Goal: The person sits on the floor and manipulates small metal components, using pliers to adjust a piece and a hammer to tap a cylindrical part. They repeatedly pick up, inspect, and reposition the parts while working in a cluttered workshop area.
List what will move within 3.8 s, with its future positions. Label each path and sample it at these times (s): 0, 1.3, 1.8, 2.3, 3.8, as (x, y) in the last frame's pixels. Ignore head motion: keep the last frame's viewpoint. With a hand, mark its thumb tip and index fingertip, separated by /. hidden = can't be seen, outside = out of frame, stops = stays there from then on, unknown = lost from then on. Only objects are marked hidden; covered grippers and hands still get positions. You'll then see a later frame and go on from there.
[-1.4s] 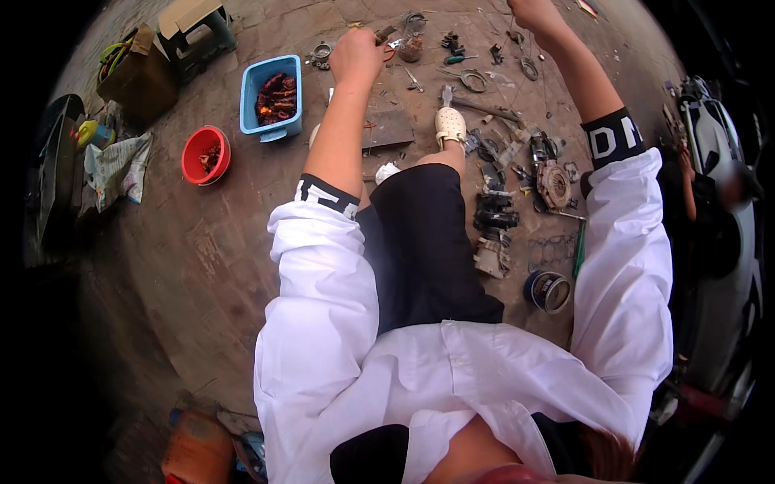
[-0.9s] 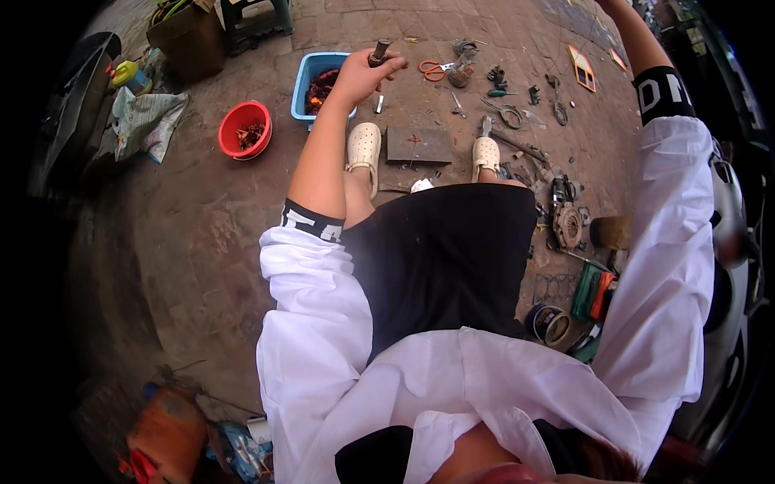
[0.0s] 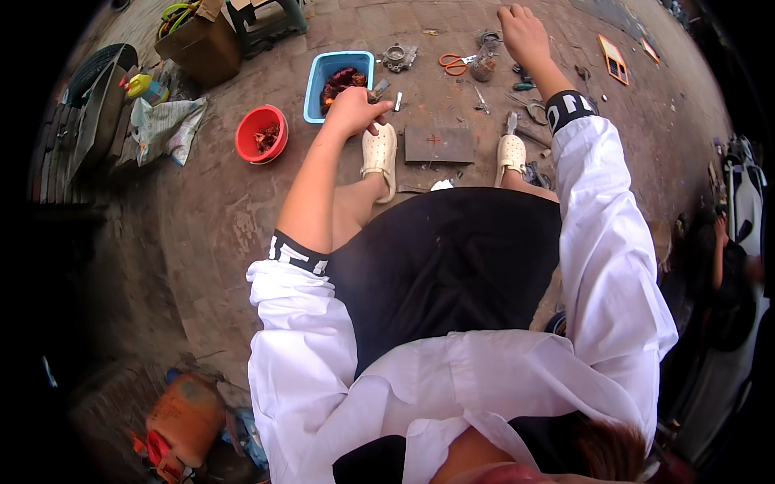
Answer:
dark hollow metal cylinder: (372, 96) (352, 89) (398, 78) (455, 94) (500, 71)
short metal shaft: (380, 88) (358, 82) (397, 91) (443, 108) (490, 88)
left hand: (389, 107)/(378, 114) (368, 99)/(366, 102) (397, 54)/(427, 74) (438, 52)/(473, 98) (492, 104)/(490, 76)
right hand: (504, 24)/(501, 10) (532, 74)/(531, 86) (487, 70)/(503, 66) (467, 90)/(456, 77) (505, 76)/(495, 55)

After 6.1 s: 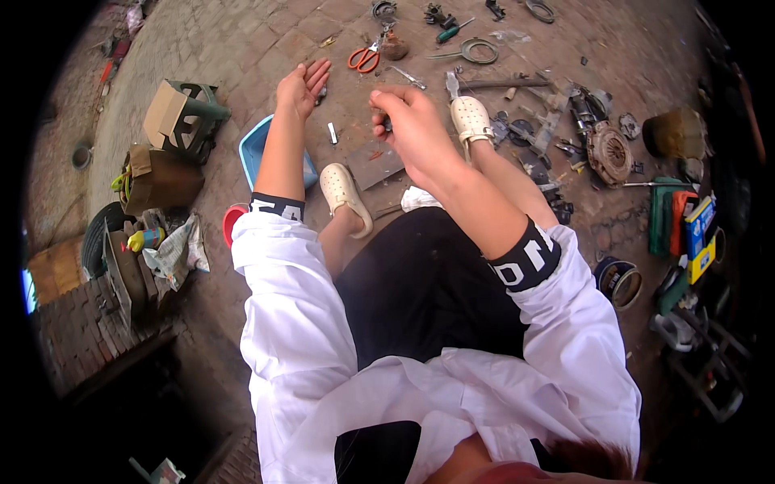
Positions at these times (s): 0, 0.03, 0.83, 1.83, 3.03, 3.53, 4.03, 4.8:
dark hollow metal cylinder: (386, 123) (382, 125) (372, 99) (372, 109) (327, 133) (316, 141) (314, 142) hidden
left hand: (291, 61)/(309, 61) (285, 64)/(309, 63) (239, 148)/(288, 107) (331, 138)/(317, 117) (325, 150)/(313, 122) (324, 154)/(303, 127) (318, 152)/(297, 125) (267, 151)/(255, 142)
right hand: (369, 96)/(371, 97) (366, 96)/(368, 97) (352, 88)/(337, 80) (384, 78)/(336, 91) (337, 115)/(321, 114) (323, 135)/(313, 113) (317, 151)/(311, 117) (428, 211)/(431, 199)

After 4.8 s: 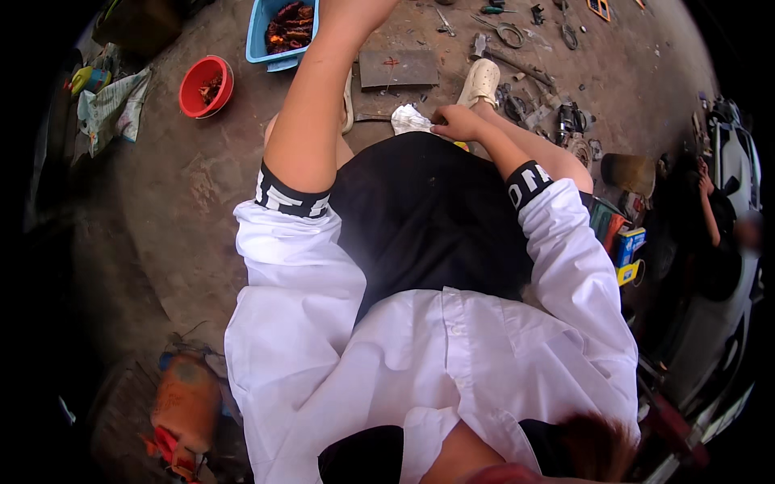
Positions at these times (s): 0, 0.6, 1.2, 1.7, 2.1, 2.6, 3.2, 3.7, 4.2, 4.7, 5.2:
dark hollow metal cylinder: hidden hidden outside (242, 136) (216, 88) (334, 21) (220, 34) (330, 46) (320, 29) (346, 36) (346, 42)
left hand: outside outside outside (255, 126)/(240, 115) (207, 80)/(230, 68) (338, 2)/(350, 13) (215, 17)/(235, 13) (313, 30)/(345, 28) (298, 18)/(336, 13) (329, 20)/(361, 19) (335, 24)/(363, 25)
right hand: (431, 130)/(434, 123) (404, 169)/(402, 173) (482, 67)/(491, 58) (463, 266)/(466, 267) (418, 297)/(418, 302) (426, 293)/(423, 299) (454, 210)/(450, 217) (473, 98)/(491, 94) (532, 38)/(525, 45) (557, 87)/(553, 95) (499, 148)/(506, 162)

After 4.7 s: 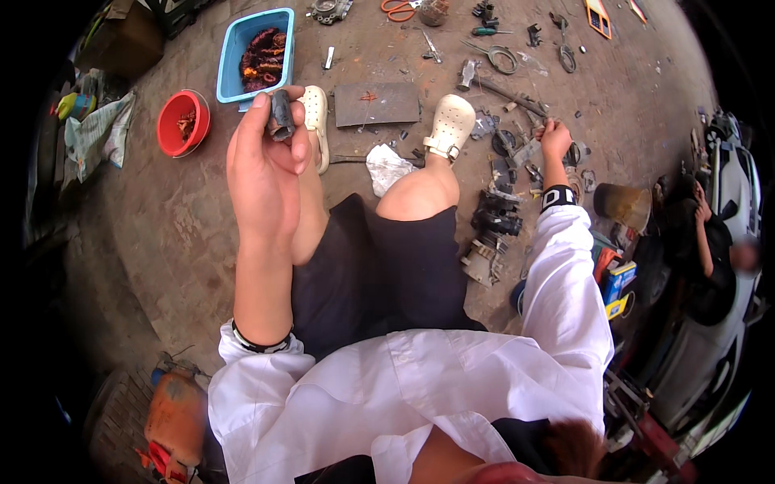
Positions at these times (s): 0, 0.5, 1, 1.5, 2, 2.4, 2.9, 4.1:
dark hollow metal cylinder: (280, 115) (284, 122) (248, 109) (168, 145) (228, 126) (376, 92) (393, 97) (391, 101)
green-handled screwdriver: (486, 31) (486, 31) (486, 31) (486, 31) (496, 27) (464, 100) (446, 441) (426, 90)
left hand: (256, 100)/(297, 88) (265, 102)/(302, 93) (212, 121)/(248, 109) (161, 132)/(171, 131) (223, 109)/(218, 125) (363, 127)/(359, 94) (376, 100)/(369, 78) (388, 104)/(390, 98)
right hand: (548, 117)/(544, 126) (484, 182)/(490, 196) (508, 91)/(516, 93) (479, 42)/(479, 30) (493, 22)/(503, 18) (476, 108)/(475, 93) (455, 426)/(467, 424) (417, 97)/(424, 84)

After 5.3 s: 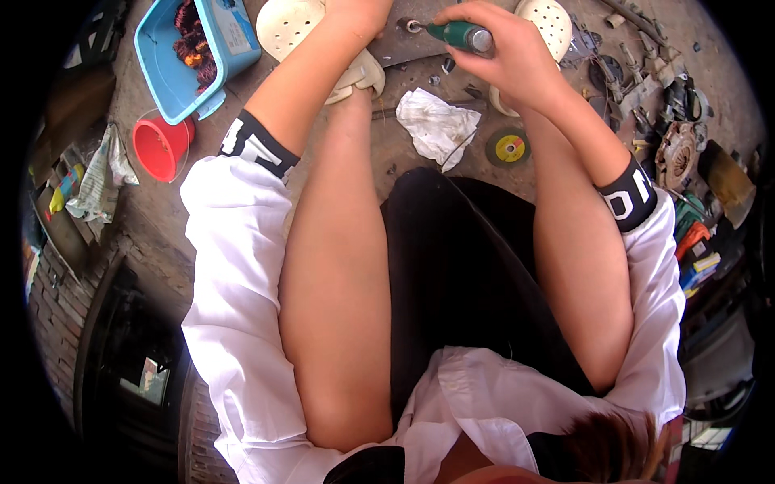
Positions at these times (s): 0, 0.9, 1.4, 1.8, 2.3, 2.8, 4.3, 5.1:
green-handled screwdriver: (460, 36) (462, 36) (464, 40) (462, 39) (452, 31) (422, 28) (470, 4) (466, 12)
left hand: (365, 17)/(359, 14) (380, 17)/(381, 15) (283, 44)/(273, 43) (285, 119)/(280, 123) (281, 40)/(272, 32) outside (383, 20)/(373, 21) (378, 18)/(371, 13)
right hand: (460, 49)/(445, 17) (460, 51)/(449, 22) (465, 52)/(452, 25) (465, 49)/(454, 21) (448, 42)/(439, 15) (419, 40)/(406, 14) (450, 18)/outside (472, 4)/outside

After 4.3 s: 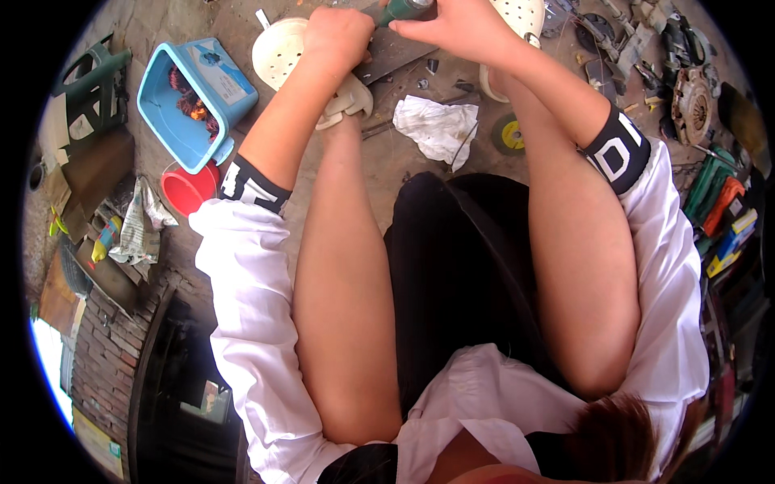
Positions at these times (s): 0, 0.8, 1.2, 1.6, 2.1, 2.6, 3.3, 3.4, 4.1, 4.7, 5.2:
green-handled screwdriver: (402, 10) (393, 21) (392, 26) (391, 26) (389, 33) (417, 19) (397, 19) hidden hidden hidden hidden
left hand: (356, 39)/(348, 42) (350, 39)/(343, 35) (344, 43)/(339, 42) (346, 40)/(343, 35) (343, 28)/(334, 29) (455, 119)/(424, 114) (474, 73)/(462, 62) (453, 30)/(450, 18) outside (398, 12)/(401, 3) (366, 40)/(371, 30)
right hand: (398, 26)/(392, 7) (409, 7)/outside (394, 36)/(385, 19) (394, 35)/(387, 17) (389, 47)/(371, 25) (419, 44)/(400, 15) (425, 29)/(408, 4) (425, 28)/(415, 3) (359, 85)/(332, 75) outside (352, 64)/outside

